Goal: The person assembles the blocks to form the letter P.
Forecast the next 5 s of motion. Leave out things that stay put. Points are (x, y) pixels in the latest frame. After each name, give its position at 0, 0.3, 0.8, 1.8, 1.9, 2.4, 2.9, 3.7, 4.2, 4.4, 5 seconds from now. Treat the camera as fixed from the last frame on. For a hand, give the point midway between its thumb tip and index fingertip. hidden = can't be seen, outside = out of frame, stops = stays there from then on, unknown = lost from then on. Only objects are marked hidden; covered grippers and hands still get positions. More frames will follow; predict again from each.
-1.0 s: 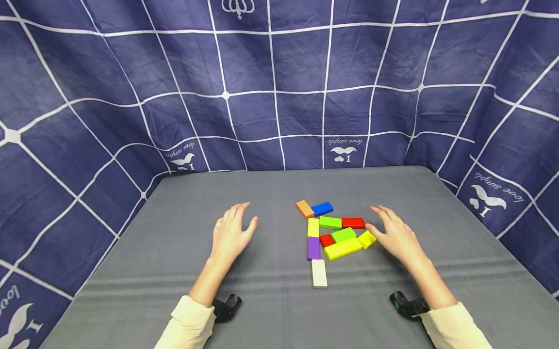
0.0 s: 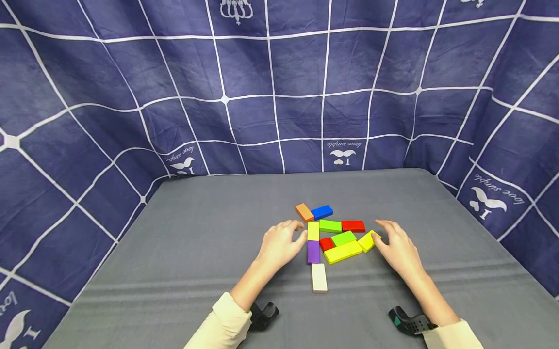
long yellow block: (342, 252) (342, 252) (342, 252) (346, 252) (347, 252) (349, 255) (351, 256) (307, 256) (284, 281) (283, 284) (292, 299)
left hand: (302, 233) (316, 238) (330, 250) (339, 261) (340, 261) (342, 266) (343, 267) (299, 266) (277, 290) (278, 292) (298, 302)
right hand: (375, 229) (375, 232) (372, 236) (368, 240) (368, 240) unknown

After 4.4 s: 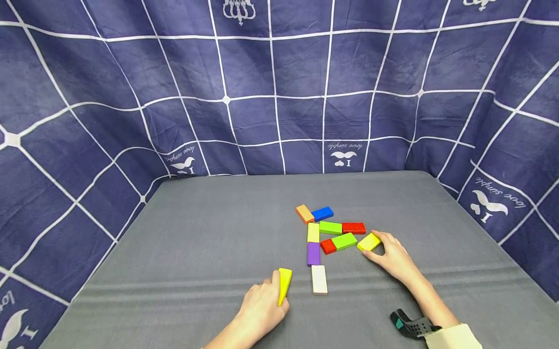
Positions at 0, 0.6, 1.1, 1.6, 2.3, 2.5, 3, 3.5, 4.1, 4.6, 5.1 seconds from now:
long yellow block: (284, 286) (293, 301) (294, 302) (293, 303) (296, 304) stops
short yellow block: (369, 242) (369, 243) (369, 243) (358, 243) (321, 246) (308, 247) (292, 252) (292, 257) (294, 263) stops
left hand: (278, 294) (298, 304) (292, 310) (295, 315) (298, 315) (302, 316) (301, 317) (301, 308) (296, 300) stops
right hand: (369, 244) (369, 245) (368, 245) (357, 244) (317, 250) (305, 250) (288, 255) (287, 257) (290, 267) (299, 245) (301, 235)

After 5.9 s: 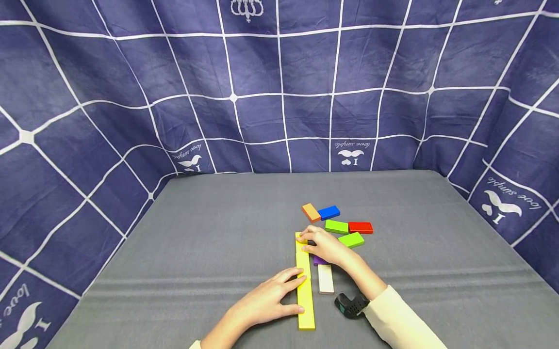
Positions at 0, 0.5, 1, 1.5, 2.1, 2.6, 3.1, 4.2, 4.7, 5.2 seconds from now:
long yellow block: (305, 302) (307, 308) (307, 308) hidden hidden (307, 308) (306, 310) (307, 320) stops
orange block: (311, 212) (311, 212) (311, 212) (311, 212) (309, 212) (306, 220) (301, 226) (301, 237) stops
right hand: (297, 249) (300, 249) (331, 245) (333, 249) (310, 215) (301, 221) (296, 232) (300, 243) (317, 256) (319, 258)

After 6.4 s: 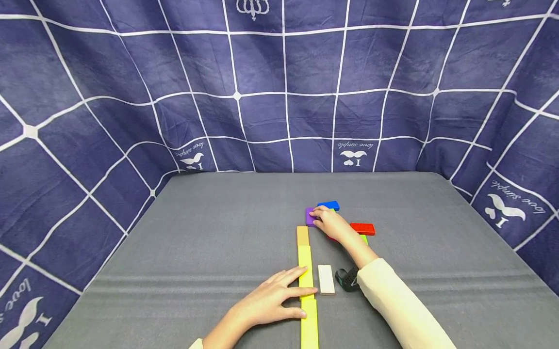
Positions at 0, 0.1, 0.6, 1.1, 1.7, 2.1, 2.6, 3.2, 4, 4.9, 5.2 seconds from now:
blue block: (329, 206) (329, 206) (329, 206) (329, 206) (324, 206) (323, 207) (321, 214) stops
left hand: (310, 309) (310, 313) (310, 317) (311, 317) (310, 326) (310, 324) stops
right hand: (309, 220) (306, 219) (302, 222) (302, 222) (320, 209) (321, 212) (320, 219) (310, 222) (332, 229) (339, 217) (338, 217)

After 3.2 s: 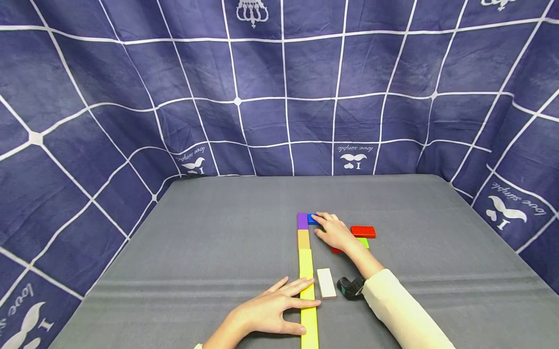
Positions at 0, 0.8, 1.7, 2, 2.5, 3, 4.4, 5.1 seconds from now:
green block: (330, 225) (333, 227) (339, 218) stops
red rectangular block: (363, 232) (363, 232) (363, 232) (363, 232) (363, 232) (363, 232) (376, 230) (365, 230)
right hand: (310, 225) (332, 231) (340, 220) (339, 220) (337, 219) (337, 220) (372, 232) (364, 233)

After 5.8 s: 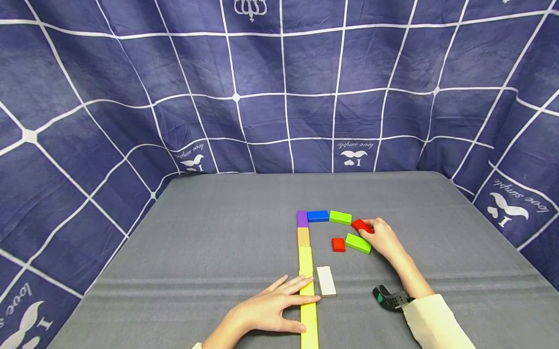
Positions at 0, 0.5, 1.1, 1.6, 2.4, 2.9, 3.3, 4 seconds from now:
small red square block: (338, 244) (338, 244) (338, 246) (340, 263) (338, 259) (320, 257) stops
right hand: (363, 228) (361, 226) (334, 248) (336, 267) (334, 265) (316, 264) (314, 265) (353, 249)

